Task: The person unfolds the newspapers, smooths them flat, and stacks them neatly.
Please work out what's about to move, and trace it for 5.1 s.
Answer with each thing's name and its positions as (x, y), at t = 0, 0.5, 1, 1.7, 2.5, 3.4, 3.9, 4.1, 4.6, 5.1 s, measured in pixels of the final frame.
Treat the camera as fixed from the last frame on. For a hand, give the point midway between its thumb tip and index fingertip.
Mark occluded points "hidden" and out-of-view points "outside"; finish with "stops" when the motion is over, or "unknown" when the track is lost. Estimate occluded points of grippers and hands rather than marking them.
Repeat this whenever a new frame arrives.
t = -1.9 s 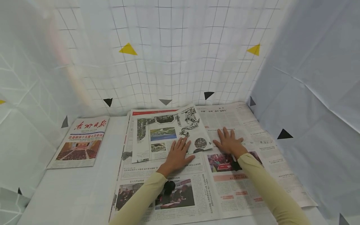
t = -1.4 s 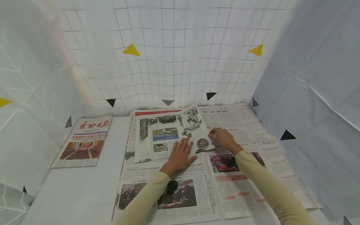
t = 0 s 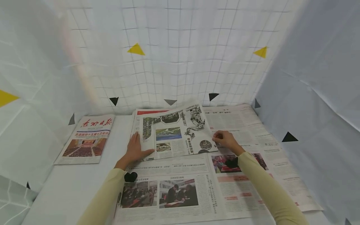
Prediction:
newspaper with drawings and city photos: (176, 133) (178, 131) (180, 131) (178, 127) (179, 138) (181, 153) (184, 156) (184, 156) (179, 155) (176, 155)
right hand: (217, 139) (220, 135) (221, 135) (220, 131) unknown

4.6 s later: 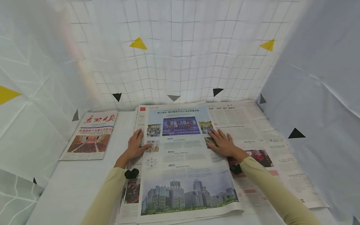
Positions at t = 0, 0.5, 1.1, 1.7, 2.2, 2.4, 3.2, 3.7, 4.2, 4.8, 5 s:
right hand: (213, 138) (200, 141) (212, 142) (186, 137) (170, 139) (167, 140) unknown

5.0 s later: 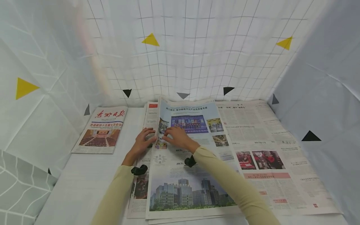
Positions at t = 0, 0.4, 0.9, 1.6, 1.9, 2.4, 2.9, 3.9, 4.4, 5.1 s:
newspaper with drawings and city photos: (190, 151) (190, 152) (191, 152) (186, 153) (183, 152) (179, 152) (184, 152) (206, 153) (209, 153) (210, 152)
left hand: (160, 135) (161, 136) (160, 137) (153, 140) (148, 139) (141, 139) (140, 139) (136, 139) stops
right hand: (167, 138) (166, 138) (167, 139) (179, 139) (186, 137) (206, 132) (230, 130) (278, 128) (290, 128) (296, 132)

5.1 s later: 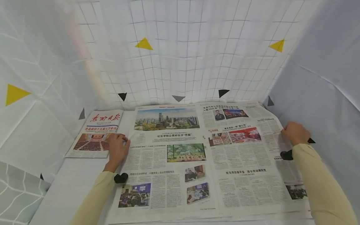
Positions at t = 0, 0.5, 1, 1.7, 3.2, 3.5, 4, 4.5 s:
newspaper with red masthead: (97, 133) (97, 133) (97, 133) (97, 134) (109, 131) (120, 130) (126, 130) (136, 129)
left hand: (132, 141) (131, 140) (134, 138) (120, 137) (126, 135) (137, 133) (142, 139) (152, 137)
right hand: (292, 134) (274, 126) (228, 130) (221, 133) stops

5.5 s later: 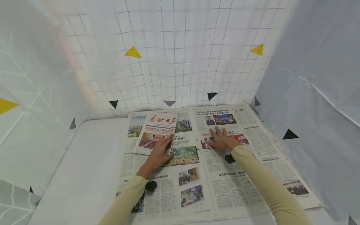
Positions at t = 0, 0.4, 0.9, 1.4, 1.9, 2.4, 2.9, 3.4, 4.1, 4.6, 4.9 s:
left hand: (176, 146) (185, 149) (165, 150) (156, 149) (156, 149) (154, 149) (154, 149) (152, 148) (151, 148) (149, 145) (149, 145)
right hand: (212, 135) (212, 135) (212, 135) (211, 135) (178, 134) (154, 145) (148, 149) (147, 150) (144, 148) unknown

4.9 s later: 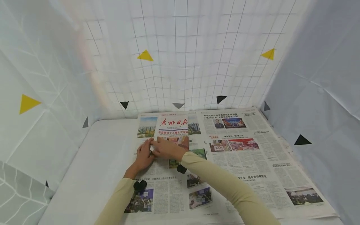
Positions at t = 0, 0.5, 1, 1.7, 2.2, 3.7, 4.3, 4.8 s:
newspaper with red masthead: (172, 136) (172, 136) (172, 136) (175, 134) (179, 135) (187, 135) stops
right hand: (155, 147) (162, 139) (174, 126) (193, 125) (204, 130) (214, 130) (205, 136) (205, 137)

